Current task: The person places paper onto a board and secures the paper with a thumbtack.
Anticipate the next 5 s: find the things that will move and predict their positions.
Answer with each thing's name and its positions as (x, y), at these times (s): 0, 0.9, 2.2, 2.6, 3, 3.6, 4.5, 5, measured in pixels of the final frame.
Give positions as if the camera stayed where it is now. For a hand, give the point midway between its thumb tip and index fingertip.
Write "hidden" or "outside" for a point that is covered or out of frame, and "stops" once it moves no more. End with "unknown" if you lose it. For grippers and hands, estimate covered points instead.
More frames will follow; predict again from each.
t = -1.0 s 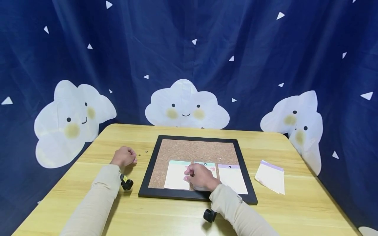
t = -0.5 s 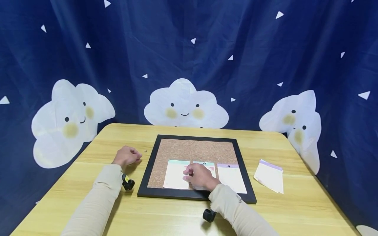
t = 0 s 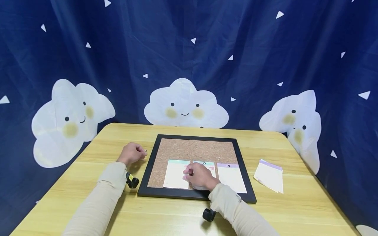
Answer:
small metal thumbtack: (145, 153) (156, 149) (168, 148) (171, 153) (174, 156) (178, 161) (181, 162) (180, 163)
left hand: (143, 155) (153, 149) (167, 150) (170, 155) (173, 156) (176, 162) (179, 165) (177, 166)

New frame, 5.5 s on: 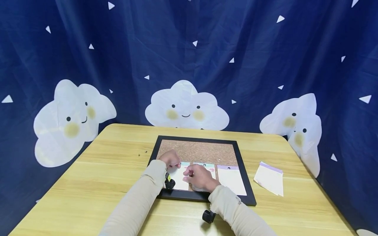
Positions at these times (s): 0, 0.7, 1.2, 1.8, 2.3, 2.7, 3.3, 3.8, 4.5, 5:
left hand: (177, 167) (176, 165) (175, 162) (175, 165) (167, 168) (162, 174) (158, 179) (157, 186) (157, 191) (158, 189)
right hand: (182, 178) (182, 179) (183, 178) (190, 173) (209, 165) (229, 161) (253, 163) (271, 173) (276, 175) (277, 172)

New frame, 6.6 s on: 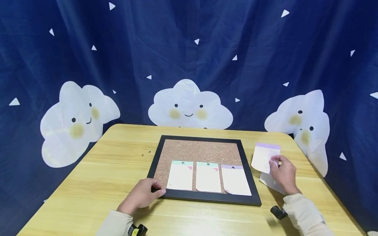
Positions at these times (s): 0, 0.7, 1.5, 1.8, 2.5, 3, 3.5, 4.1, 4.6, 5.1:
white note paper with purple header: (265, 159) (257, 156) (248, 154) (245, 152) (240, 151) (238, 152) (235, 152) (231, 153) stops
right hand: (273, 160) (265, 158) (256, 155) (253, 155) (248, 154) (245, 155) (242, 155) (237, 156) stops

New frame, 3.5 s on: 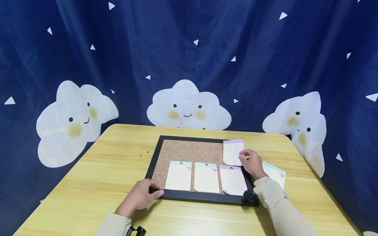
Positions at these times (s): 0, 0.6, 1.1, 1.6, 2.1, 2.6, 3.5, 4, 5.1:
left hand: (160, 193) (159, 193) (159, 193) (159, 192) (159, 191) (159, 192) (150, 173) (141, 160) (141, 156)
right hand: (240, 155) (235, 157) (234, 158) (233, 158) (233, 155) (232, 159) stops

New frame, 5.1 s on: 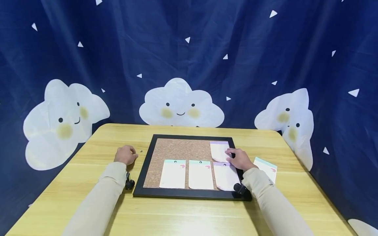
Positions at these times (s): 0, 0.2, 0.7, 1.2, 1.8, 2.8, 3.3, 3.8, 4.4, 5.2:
small metal thumbtack: hidden hidden hidden (158, 144) (177, 143) (193, 145) (198, 144) (206, 145) (214, 145) (218, 144)
left hand: (134, 156) (133, 156) (133, 152) (155, 144) (175, 145) (191, 146) (198, 145) (206, 148) (213, 146) (217, 145)

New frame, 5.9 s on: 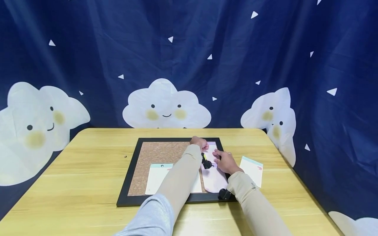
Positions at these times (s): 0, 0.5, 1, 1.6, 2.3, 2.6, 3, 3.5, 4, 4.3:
left hand: (206, 147) (204, 147) (204, 146) (203, 145) (202, 145) (201, 146) (201, 150) (201, 149) (189, 155) (181, 154)

